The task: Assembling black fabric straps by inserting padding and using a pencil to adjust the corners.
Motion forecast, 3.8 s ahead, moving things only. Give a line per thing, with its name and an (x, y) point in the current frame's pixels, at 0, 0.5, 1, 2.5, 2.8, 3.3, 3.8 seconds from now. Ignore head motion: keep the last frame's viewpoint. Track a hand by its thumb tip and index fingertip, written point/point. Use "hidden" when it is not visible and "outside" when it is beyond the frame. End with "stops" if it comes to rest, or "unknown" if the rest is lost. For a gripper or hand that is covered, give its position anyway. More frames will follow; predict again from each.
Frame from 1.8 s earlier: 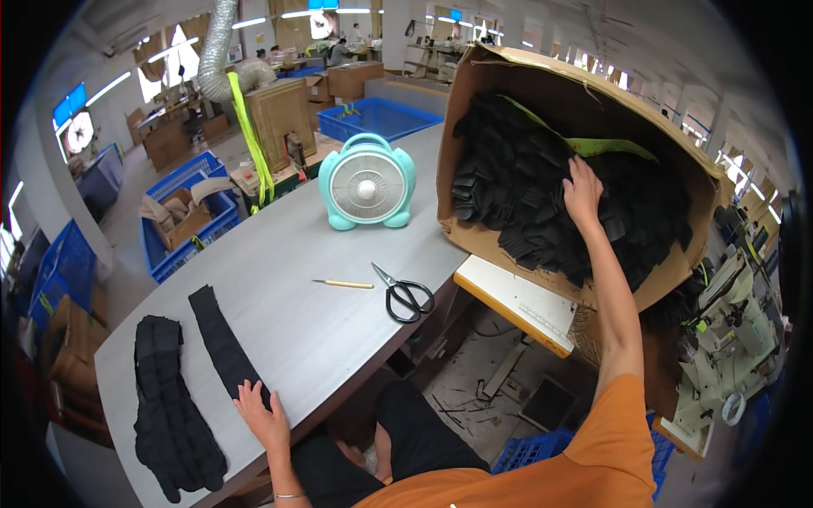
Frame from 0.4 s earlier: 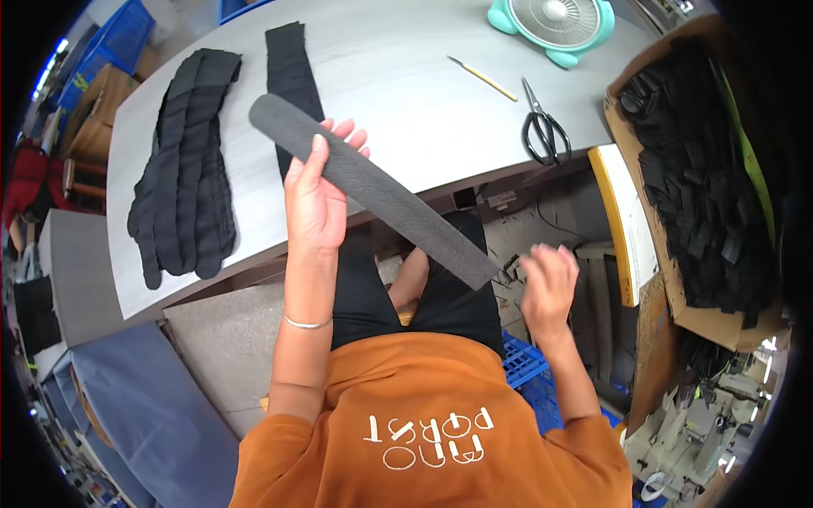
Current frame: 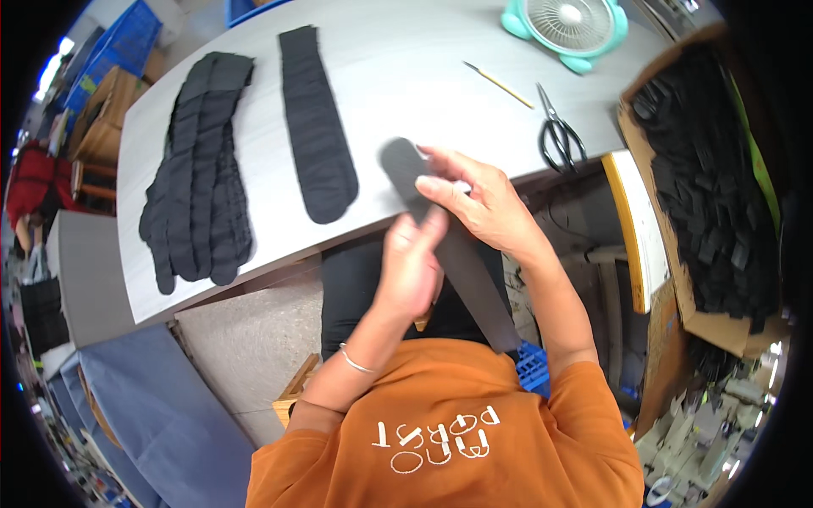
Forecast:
gray foam padding strip: (455, 248) (525, 202) (522, 199) (449, 228) (426, 209) (437, 225) (446, 215)
black fabric strap sleeve: (318, 127) (318, 127) (318, 127) (380, 120) (374, 120) (384, 131) (381, 127)
left hand: (434, 206)/(446, 194) (344, 240)/(331, 210) (321, 219)/(322, 217) (399, 187)/(399, 187) (395, 192)/(404, 194) (411, 207)/(426, 204) (417, 210)/(424, 209)
right hand: (427, 180)/(427, 166) (456, 166)/(452, 145) (428, 173)/(440, 142) (453, 231)/(452, 203) (428, 211)/(432, 177) (437, 221)/(433, 189) (432, 216)/(445, 195)

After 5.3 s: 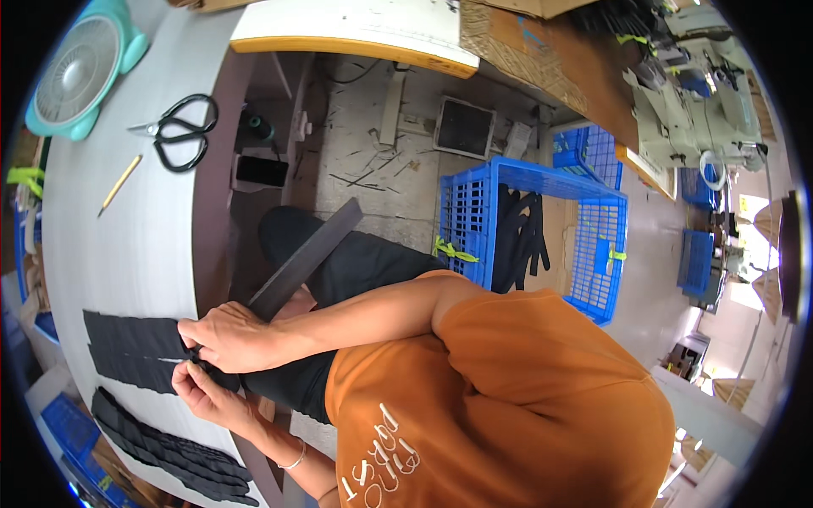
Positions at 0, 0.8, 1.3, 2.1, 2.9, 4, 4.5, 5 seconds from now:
gray foam padding strip: (290, 276) (268, 279) (249, 312) (257, 304) (244, 311) (217, 316) (229, 336) (228, 330)
black fabric strap sleeve: (142, 335) (135, 333) (143, 324) (163, 327) (145, 327) (136, 335) (145, 349) (144, 343)
left hand: (188, 367)/(193, 363) (206, 330)/(207, 331) (211, 317)/(209, 315) (214, 314)/(225, 290) (181, 335)/(193, 291) (162, 327)/(179, 294) (169, 338)/(183, 313) (181, 339)/(191, 317)
right hand: (207, 353)/(202, 341) (213, 315)/(205, 313) (218, 290)/(211, 279) (236, 287)/(237, 280) (209, 293)/(192, 273) (227, 304)/(204, 293) (239, 329)/(208, 322) (235, 322)/(209, 312)

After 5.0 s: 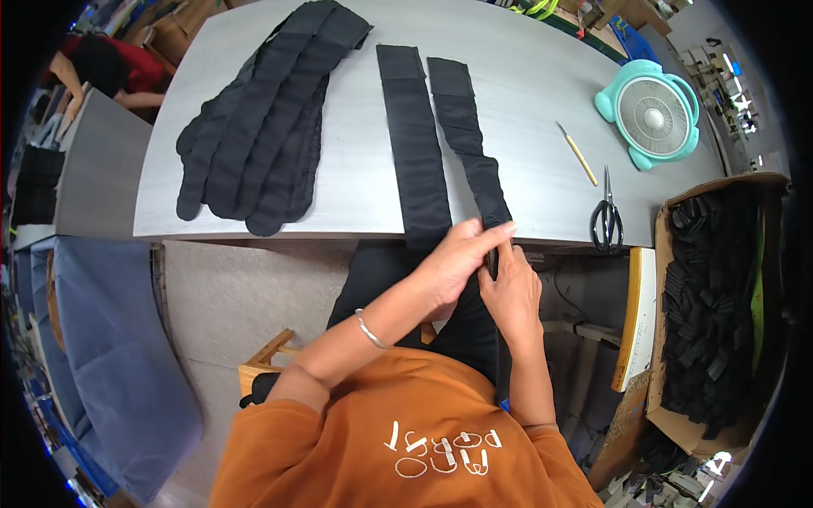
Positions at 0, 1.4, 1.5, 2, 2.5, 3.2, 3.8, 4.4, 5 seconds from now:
gray foam padding strip: (492, 264) hidden hidden hidden (505, 277) (525, 331) (504, 281) (507, 289) (511, 297)
black fabric strap sleeve: (469, 152) (459, 134) (470, 137) (491, 160) (479, 184) (494, 182) (486, 196) (497, 198) (506, 193)
left hand: (504, 223)/(507, 229) (509, 203)/(515, 217) (520, 216)/(523, 232) (521, 225)/(526, 241) (512, 225)/(515, 233) (507, 222)/(520, 235) (505, 223)/(510, 234) (527, 262)/(529, 272) (527, 235)/(531, 247)
right hand: (487, 265)/(497, 242) (497, 281)/(505, 239) (499, 276)/(508, 237) (497, 274)/(510, 244) (495, 302)/(500, 262) (495, 268)/(503, 256) (498, 304)/(499, 267) (497, 307)/(508, 272) (500, 319)/(512, 277)

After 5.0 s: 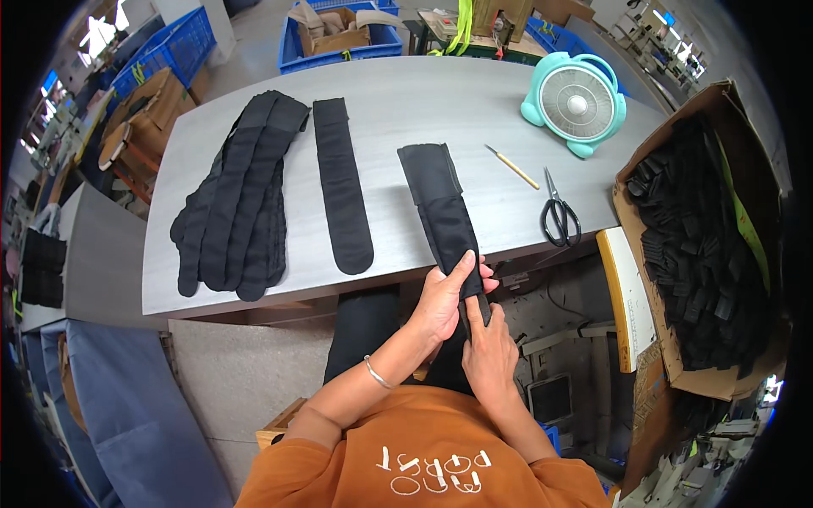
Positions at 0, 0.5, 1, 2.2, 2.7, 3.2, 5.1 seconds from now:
gray foam padding strip: (475, 311) (468, 305) hidden (454, 326) (469, 324) (464, 348) (452, 353)
black fabric strap sleeve: (446, 222) (440, 221) (442, 207) (448, 223) (456, 227) (453, 238) (446, 249)
left hand: (470, 252)/(481, 262) (464, 251)/(473, 260) (467, 256)/(478, 271) (466, 273)/(474, 282) (426, 243)/(479, 256) (473, 289)/(480, 300) (457, 285)/(475, 298)
right hand: (476, 335)/(472, 294) (461, 322)/(463, 292) (459, 312)/(463, 280) (438, 161)/(442, 171) (443, 163)/(444, 173) (439, 162)/(453, 180) (431, 161)/(442, 172)

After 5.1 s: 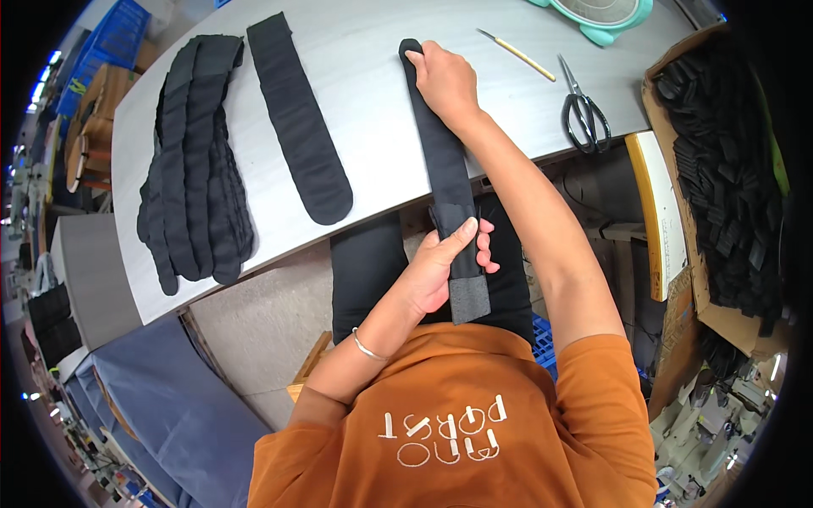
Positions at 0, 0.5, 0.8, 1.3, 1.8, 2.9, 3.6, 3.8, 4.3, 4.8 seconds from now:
black fabric strap sleeve: (446, 165) (440, 166) (437, 172) (424, 163) (415, 159) (419, 144) (444, 160) (425, 184) (459, 195) (436, 246)
left hand: (466, 215)/(489, 224) (457, 202)/(481, 209) (465, 246)/(476, 238) (447, 249)/(458, 246) (387, 295)/(391, 289) (449, 244)/(443, 235) (447, 183)/(461, 179) (387, 117)/(388, 105) (462, 176)/(455, 149) (430, 179)/(442, 166)

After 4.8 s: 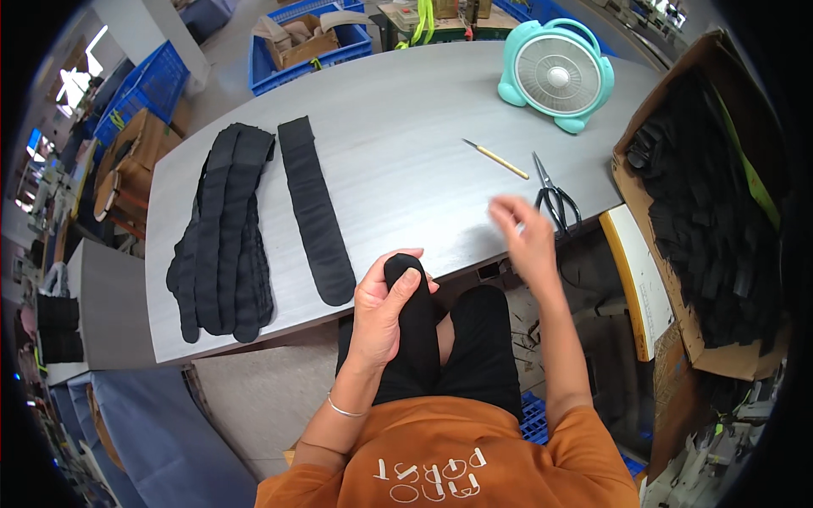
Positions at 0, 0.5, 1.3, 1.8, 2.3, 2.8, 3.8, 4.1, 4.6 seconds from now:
black fabric strap sleeve: (417, 324) (407, 292) (425, 338) (429, 330) (422, 338) (439, 336) (423, 330) (433, 336) (433, 347)
pencil-like wooden awl: (498, 159) (487, 167) (486, 319) (502, 322) (479, 328) (472, 328) (457, 329) (493, 341) (464, 331)
left hand: (413, 273)/(423, 263) (409, 267)/(413, 249) (432, 324)/(440, 306) (440, 330)/(447, 310) (422, 306)/(424, 287) (439, 333)/(445, 291) (434, 324)/(439, 307) (442, 328)/(439, 309) (435, 329)/(440, 314)
right hand: (496, 212)/(496, 202) (494, 172)/(499, 169) (472, 327)/(457, 312) (474, 330)/(458, 320) (455, 322)/(459, 300) (444, 321)/(450, 297) (462, 331)/(459, 320) stops

